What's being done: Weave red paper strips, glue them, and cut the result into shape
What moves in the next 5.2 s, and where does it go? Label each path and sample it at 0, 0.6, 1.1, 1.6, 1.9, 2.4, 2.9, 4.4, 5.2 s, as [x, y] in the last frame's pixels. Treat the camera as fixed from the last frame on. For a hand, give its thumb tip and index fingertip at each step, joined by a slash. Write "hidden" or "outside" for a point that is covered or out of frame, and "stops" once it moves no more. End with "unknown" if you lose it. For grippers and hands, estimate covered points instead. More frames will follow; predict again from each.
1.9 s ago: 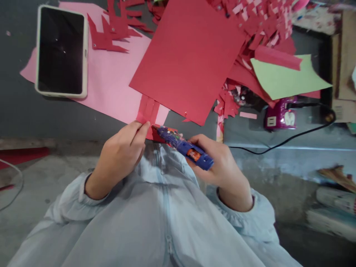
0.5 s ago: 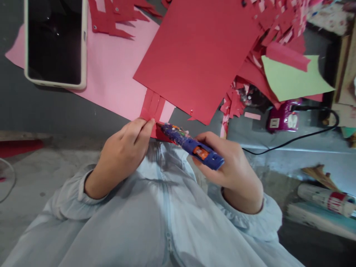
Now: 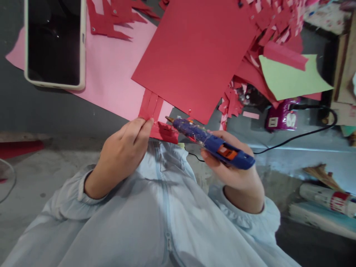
blue hot glue gun: [214, 144] [246, 122] [222, 115] [197, 111] [189, 112] [186, 111] [184, 114] [182, 116] [234, 119]
left hand: [140, 139]/[155, 122] [141, 139]/[153, 131] [138, 142]/[155, 136] [142, 142]/[158, 133] [144, 142]/[162, 131] [150, 141]/[162, 130] [148, 139]/[156, 125] [147, 139]/[158, 124] [145, 140]/[152, 123]
right hand: [200, 155]/[201, 144] [206, 132]/[208, 140] [191, 127]/[205, 125] [179, 126]/[194, 116] [180, 126]/[192, 117] [181, 128]/[189, 117] [180, 128]/[187, 118] [179, 129]/[186, 119] [204, 132]/[225, 125]

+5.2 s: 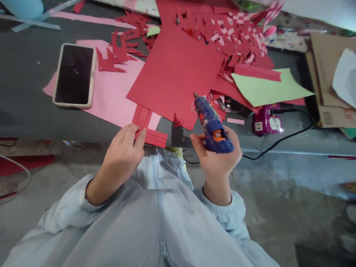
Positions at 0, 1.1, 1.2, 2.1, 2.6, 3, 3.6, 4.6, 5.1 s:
blue hot glue gun: [212, 125] [228, 135] [228, 135] [217, 136] [218, 136] [223, 135] [216, 135] [199, 142] [178, 147]
woven red paper strips: [145, 129] [155, 131] [155, 131] [156, 130] [157, 130] [157, 128] [150, 125] [147, 123] [144, 122]
left hand: [139, 145]/[144, 131] [149, 147]/[144, 140] [147, 147]/[143, 138] [149, 146]/[146, 135] [146, 145]/[148, 143] [142, 131]/[140, 133] [133, 144]/[142, 138] [131, 143]/[140, 129] [130, 143]/[140, 128]
right hand: [190, 137]/[207, 130] [202, 146]/[218, 145] [202, 146]/[217, 145] [197, 146]/[210, 144] [197, 146]/[211, 143] [200, 145]/[215, 143] [197, 146]/[207, 141] [186, 152]/[187, 148] [172, 159]/[181, 160]

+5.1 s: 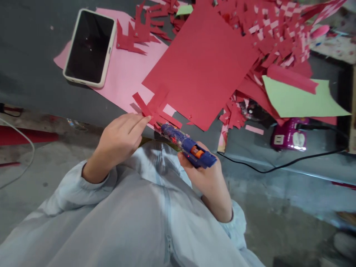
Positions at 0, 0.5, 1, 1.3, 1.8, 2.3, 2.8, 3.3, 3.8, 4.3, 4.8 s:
blue hot glue gun: [187, 145] [184, 143] [184, 142] [185, 140] [185, 139] [183, 137] [189, 140] [177, 137] [167, 137] stops
left hand: [137, 132]/[151, 118] [138, 132]/[149, 119] [137, 132]/[149, 119] [137, 132]/[150, 119] [138, 132]/[150, 119] [138, 132]/[150, 120] [141, 132]/[150, 119] [165, 155]/[151, 118] [166, 155]/[150, 116] [165, 151]/[151, 117] [162, 143]/[151, 118]
right hand: [178, 156]/[188, 159] [175, 154]/[185, 163] [176, 153]/[187, 162] [175, 153]/[182, 151] [177, 153]/[187, 162] [176, 152]/[188, 161] [181, 153]/[186, 146] [184, 148]/[179, 133] [180, 146]/[175, 130] [179, 144]/[174, 130] [178, 144]/[171, 130]

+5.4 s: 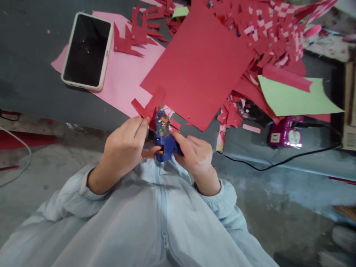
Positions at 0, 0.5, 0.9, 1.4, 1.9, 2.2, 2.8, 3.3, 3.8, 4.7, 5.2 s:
blue hot glue gun: [163, 136] [185, 139] [180, 143] [181, 145] [182, 143] [185, 144] [199, 143] [237, 134] [220, 138] [214, 141] [212, 142]
left hand: [163, 145]/[150, 120] [162, 149]/[148, 118] [154, 141]/[149, 120] [148, 139]/[149, 121] [147, 139]/[149, 120] [147, 138]/[149, 120] [147, 137]/[148, 121] [144, 136]/[150, 125] [144, 134]/[152, 125] [156, 138]/[154, 117] [159, 143]/[154, 117]
right hand: [177, 145]/[169, 130] [183, 148]/[186, 139] [178, 155]/[186, 152] [179, 157]/[186, 155] [178, 156]/[186, 154] [179, 155]/[187, 154] [187, 154]/[196, 151] [208, 145]/[218, 141] [199, 147]/[207, 142] [198, 150]/[204, 144] [196, 151]/[203, 144]

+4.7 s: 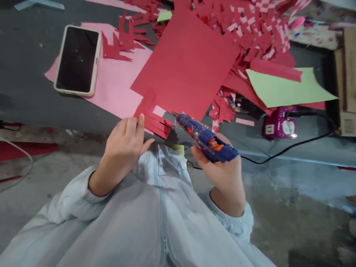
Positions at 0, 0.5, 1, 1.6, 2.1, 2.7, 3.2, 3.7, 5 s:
blue hot glue gun: [206, 137] [204, 138] [203, 138] [204, 139] [205, 138] [205, 138] [205, 138] [190, 137] [183, 126]
left hand: [150, 138]/[146, 118] [153, 143]/[146, 118] [153, 143]/[148, 120] [157, 141]/[149, 115] [157, 138]/[146, 115] [146, 130]/[146, 115] [144, 132]/[151, 119] [144, 130]/[146, 111] [144, 129]/[147, 114]
right hand: [191, 148]/[197, 141] [190, 149]/[196, 142] [190, 150]/[196, 142] [191, 149]/[198, 142] [193, 148]/[199, 142] [194, 147]/[199, 140] [193, 148]/[200, 142] [182, 148]/[188, 145] [172, 140]/[182, 144]

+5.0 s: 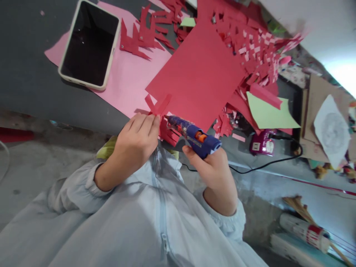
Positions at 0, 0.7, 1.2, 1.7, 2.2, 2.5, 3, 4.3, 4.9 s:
blue hot glue gun: [194, 136] [181, 138] [177, 137] [176, 138] [175, 138] [184, 138] [193, 139] stops
left hand: [155, 134]/[160, 117] [176, 151]/[158, 116] [178, 154]/[160, 116] [175, 152]/[160, 116] [177, 153]/[159, 117] [174, 152]/[160, 116] [159, 136]/[159, 117] [157, 131]/[159, 117] [157, 131]/[158, 117]
right hand: [183, 148]/[190, 152] [188, 146]/[189, 135] [188, 149]/[183, 133] [186, 151]/[182, 134] [185, 150]/[181, 135] [191, 148]/[190, 134] [184, 149]/[191, 147] [183, 148]/[191, 153] [183, 148]/[191, 153]

